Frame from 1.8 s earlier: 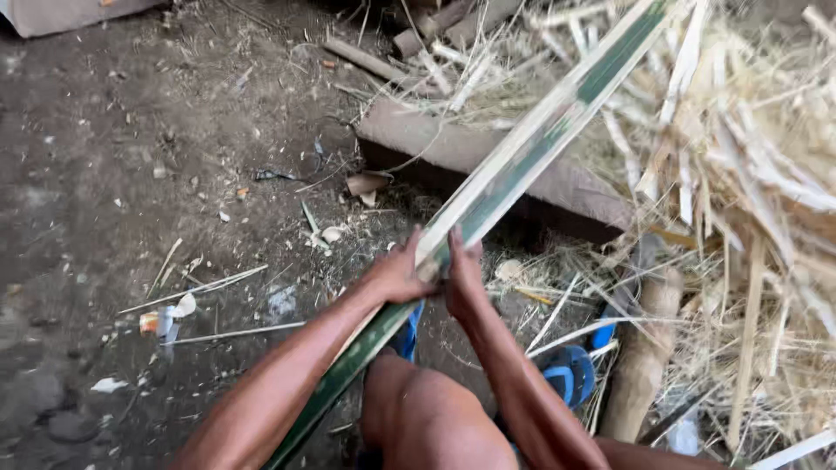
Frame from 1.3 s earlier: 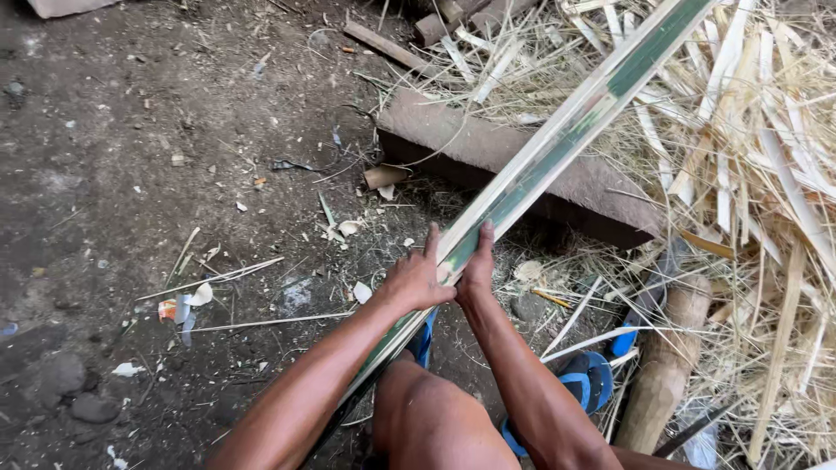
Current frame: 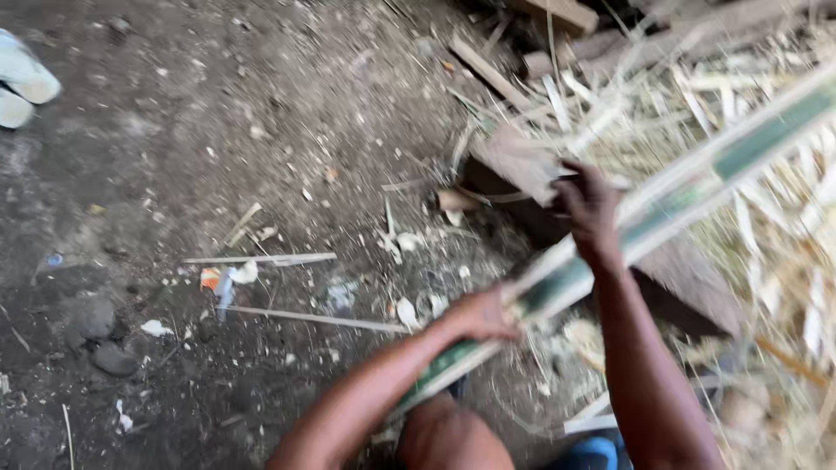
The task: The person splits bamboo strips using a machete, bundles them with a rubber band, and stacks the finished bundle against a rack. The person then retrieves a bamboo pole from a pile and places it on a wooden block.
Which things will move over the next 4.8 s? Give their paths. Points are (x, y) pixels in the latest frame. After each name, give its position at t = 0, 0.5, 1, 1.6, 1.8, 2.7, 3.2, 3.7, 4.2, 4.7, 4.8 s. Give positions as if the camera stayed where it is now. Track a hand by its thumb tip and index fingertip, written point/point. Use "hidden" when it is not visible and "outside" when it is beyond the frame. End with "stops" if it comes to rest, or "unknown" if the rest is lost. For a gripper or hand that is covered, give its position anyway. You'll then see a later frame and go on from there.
bundle of green bamboo strips: (640, 219) (627, 230) (619, 222) (615, 228) (624, 235) (642, 229) (613, 232) (622, 242) (629, 232) (643, 250) (630, 252)
gray rubber band strip: (559, 180) (549, 252) (540, 314) (493, 235) (518, 228) (557, 249) (530, 285) (530, 283) (545, 304) stops
left hand: (520, 340)/(514, 279) (513, 332)/(491, 280) (509, 256)/(497, 243) (505, 259)/(509, 261) (510, 260)/(515, 260) (532, 280)/(528, 273) (511, 256)/(504, 256) (519, 248)/(513, 255) (538, 282)/(549, 272) (525, 263)/(527, 263) (519, 261)/(525, 264)
right hand: (564, 185)/(565, 168) (521, 299)/(514, 291) (540, 319)/(536, 303) (525, 299)/(517, 290) (561, 337)/(550, 333) (517, 243)/(511, 242) (576, 303)/(590, 290) (541, 309)/(529, 321) (582, 312)/(560, 318) (597, 326)/(570, 340) (606, 322)/(583, 336)

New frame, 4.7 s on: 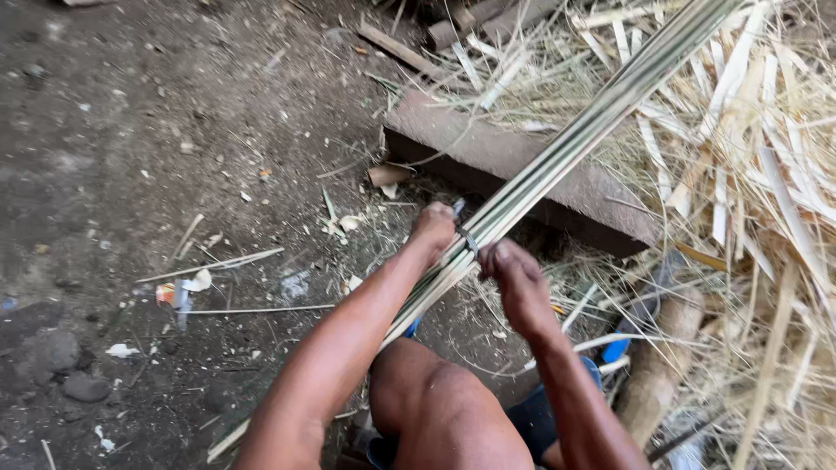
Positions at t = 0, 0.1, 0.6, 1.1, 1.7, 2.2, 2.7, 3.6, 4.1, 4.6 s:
bundle of green bamboo strips: (536, 176) (524, 180) (535, 159) (533, 159) (533, 164) stops
gray rubber band strip: (469, 242) (463, 243) (447, 224) (477, 216) (467, 219) (458, 231) (455, 231) (464, 241) (465, 223) (464, 241)
left hand: (446, 215)/(449, 215) (441, 214)/(448, 217) (470, 247)/(469, 249) (471, 227)/(466, 232) (462, 219)/(454, 227) (452, 229)/(439, 235) (446, 221)/(443, 219) (484, 210)/(476, 225) (455, 217)/(454, 220) (459, 235)/(462, 229)
right hand: (498, 250)/(482, 269) (499, 242)/(488, 262) (445, 198)/(449, 215) (477, 195)/(474, 196) (477, 209)/(477, 207) (466, 230)/(470, 235) (467, 242)/(471, 263) (487, 243)/(479, 269) (465, 236)/(459, 235) (471, 236)/(476, 233)

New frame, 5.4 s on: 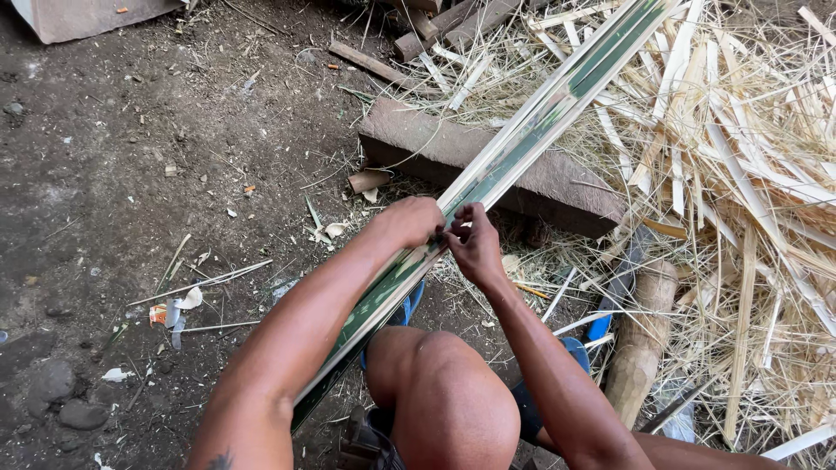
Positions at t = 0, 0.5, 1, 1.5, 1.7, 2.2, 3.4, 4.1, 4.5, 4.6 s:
bundle of green bamboo strips: (503, 163) (500, 167) (499, 171) (534, 129) (541, 129) (548, 121) outside hidden hidden hidden
left hand: (429, 230)/(435, 229) (438, 228)/(438, 225) (429, 216)/(429, 212) (514, 187)/(503, 141) (524, 189)/(508, 127) (519, 170)/(459, 161) outside unknown
right hand: (450, 235)/(462, 217) (448, 235)/(458, 245) (455, 267)/(462, 276) (528, 159)/(525, 176) (544, 146)/(539, 162) (578, 132)/(538, 144) outside unknown

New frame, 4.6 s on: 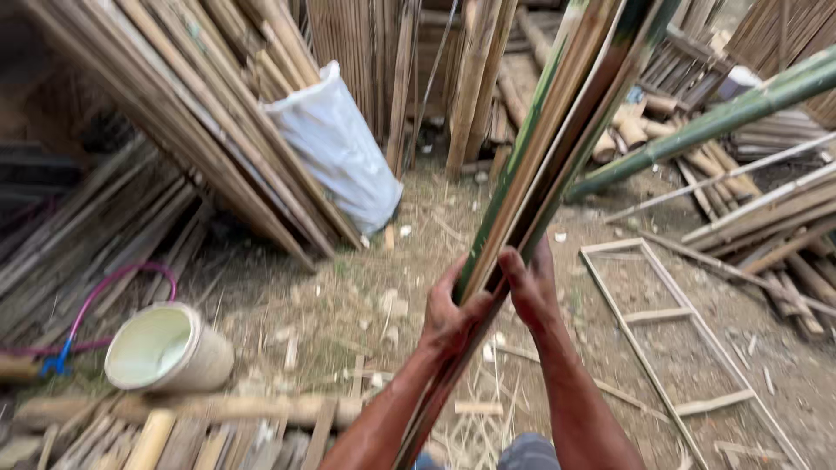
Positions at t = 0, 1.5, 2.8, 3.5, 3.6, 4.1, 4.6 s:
bundle of green bamboo strips: (529, 196) (644, 77) outside outside outside outside outside
left hand: (488, 304)/(475, 256) (600, 125)/(600, 104) outside outside outside outside outside
right hand: (513, 270)/(516, 226) (580, 139)/(611, 125) outside outside outside outside outside

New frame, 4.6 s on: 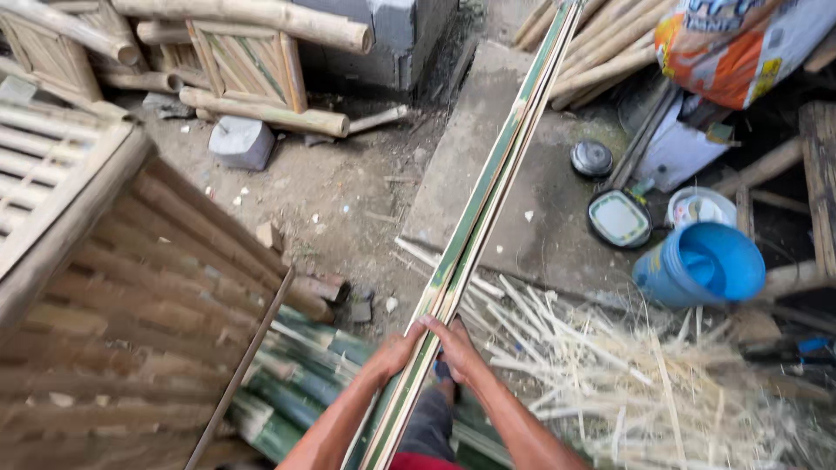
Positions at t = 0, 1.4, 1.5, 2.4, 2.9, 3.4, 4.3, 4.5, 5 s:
bundle of green bamboo strips: (464, 255) outside outside outside outside outside outside outside outside
left hand: (420, 320)/(421, 346) outside outside outside outside outside outside outside outside
right hand: (429, 319)/(426, 316) outside outside outside outside outside outside outside outside

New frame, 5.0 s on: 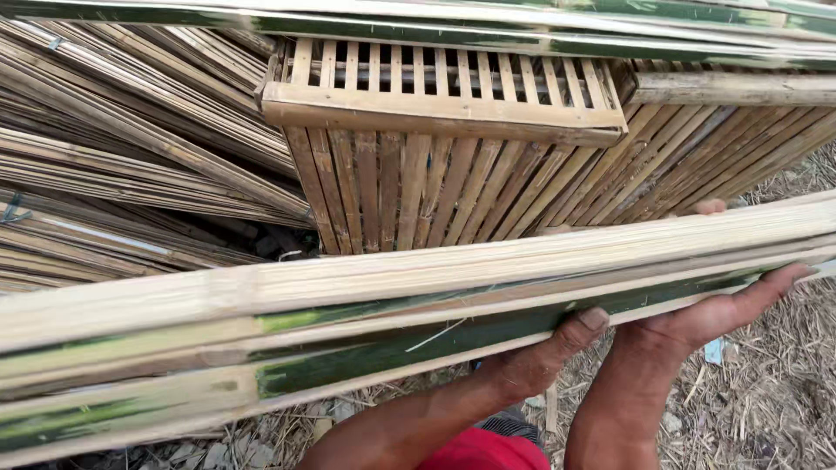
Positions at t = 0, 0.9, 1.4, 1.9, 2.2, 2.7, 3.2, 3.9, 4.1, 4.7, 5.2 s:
bundle of green bamboo strips: (431, 313) (383, 24) hidden hidden hidden hidden hidden hidden hidden hidden hidden
left hand: (589, 317)/(574, 253) (383, 353)/(381, 343) outside outside outside outside unknown
right hand: (798, 270)/(770, 206) (349, 316)/(341, 323) outside outside outside outside unknown

